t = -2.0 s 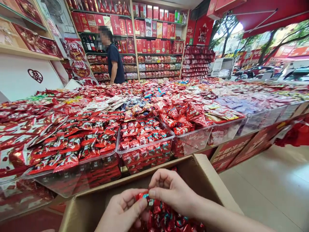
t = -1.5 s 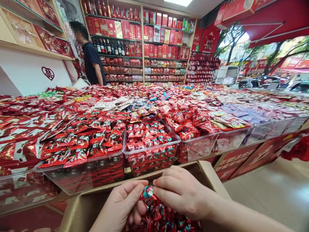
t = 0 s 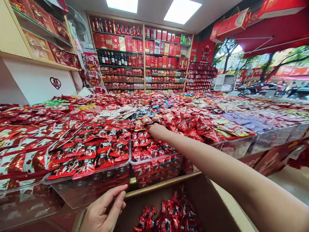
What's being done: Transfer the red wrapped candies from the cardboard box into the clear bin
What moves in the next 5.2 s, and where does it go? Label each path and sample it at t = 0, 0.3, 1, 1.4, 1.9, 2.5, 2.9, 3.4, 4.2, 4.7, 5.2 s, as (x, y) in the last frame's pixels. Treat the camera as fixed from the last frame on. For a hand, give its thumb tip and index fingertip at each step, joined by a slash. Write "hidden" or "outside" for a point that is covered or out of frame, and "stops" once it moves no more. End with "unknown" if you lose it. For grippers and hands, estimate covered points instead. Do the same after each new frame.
red and teal wrapped candy: hidden hidden hidden hidden hidden (161, 186) (156, 181) (154, 166) hidden hidden hidden
left hand: (123, 199)/(125, 187) (124, 193)/(127, 184) (127, 192)/(128, 183) (126, 192)/(127, 183) (139, 214)/(142, 195) (165, 190)/(171, 191) (159, 187)/(162, 182) (142, 179)/(148, 177) (143, 186)/(146, 182) stops
right hand: (152, 132)/(151, 134) (156, 178)/(149, 183) (148, 220)/(145, 218) outside/(116, 229) (145, 229)/(135, 227) (163, 180)/(164, 174) (163, 185)/(163, 181) (163, 170)/(158, 167) (168, 133)/(168, 135) (163, 139)/(162, 135) (163, 140)/(163, 136)

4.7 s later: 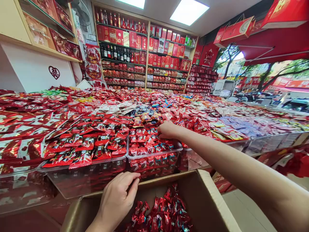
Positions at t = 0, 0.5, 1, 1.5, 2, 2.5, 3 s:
left hand: (138, 181)/(141, 177) (138, 181)/(140, 177) (140, 181)/(143, 177) (141, 182)/(143, 178) (140, 182)/(143, 176) (142, 181)/(144, 175) (144, 199)/(149, 191)
right hand: (160, 137)/(160, 133) (161, 138)/(161, 134) (163, 138)/(162, 135) (154, 170)/(157, 172) outside outside (161, 230)/(153, 206)

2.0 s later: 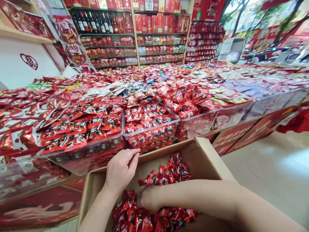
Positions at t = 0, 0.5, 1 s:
left hand: (138, 155)/(140, 151) (140, 155)/(142, 150) (142, 168)/(146, 161)
right hand: (151, 208)/(146, 209) (171, 207)/(158, 191) (159, 188)/(153, 172)

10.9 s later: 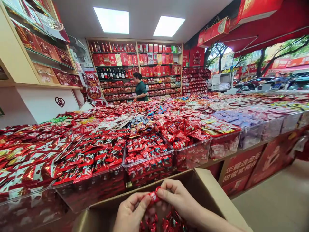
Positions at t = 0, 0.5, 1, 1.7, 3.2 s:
red and teal wrapped candy: (154, 196) (152, 192) (153, 199) (145, 195) hidden
left hand: (151, 194)/(153, 195) (149, 195)/(150, 191) (146, 198)/(144, 191) (151, 207)/(148, 209) (119, 191)/(123, 188)
right hand: (157, 190)/(160, 197) (158, 187)/(156, 193) (160, 195)/(157, 186) (152, 213)/(145, 206) (157, 137)/(156, 137)

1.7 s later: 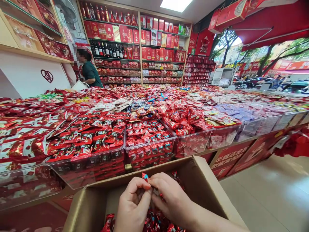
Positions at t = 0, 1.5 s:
left hand: (152, 188)/(149, 189) (118, 172)/(121, 169)
right hand: (152, 194)/(146, 187) (158, 124)/(156, 123)

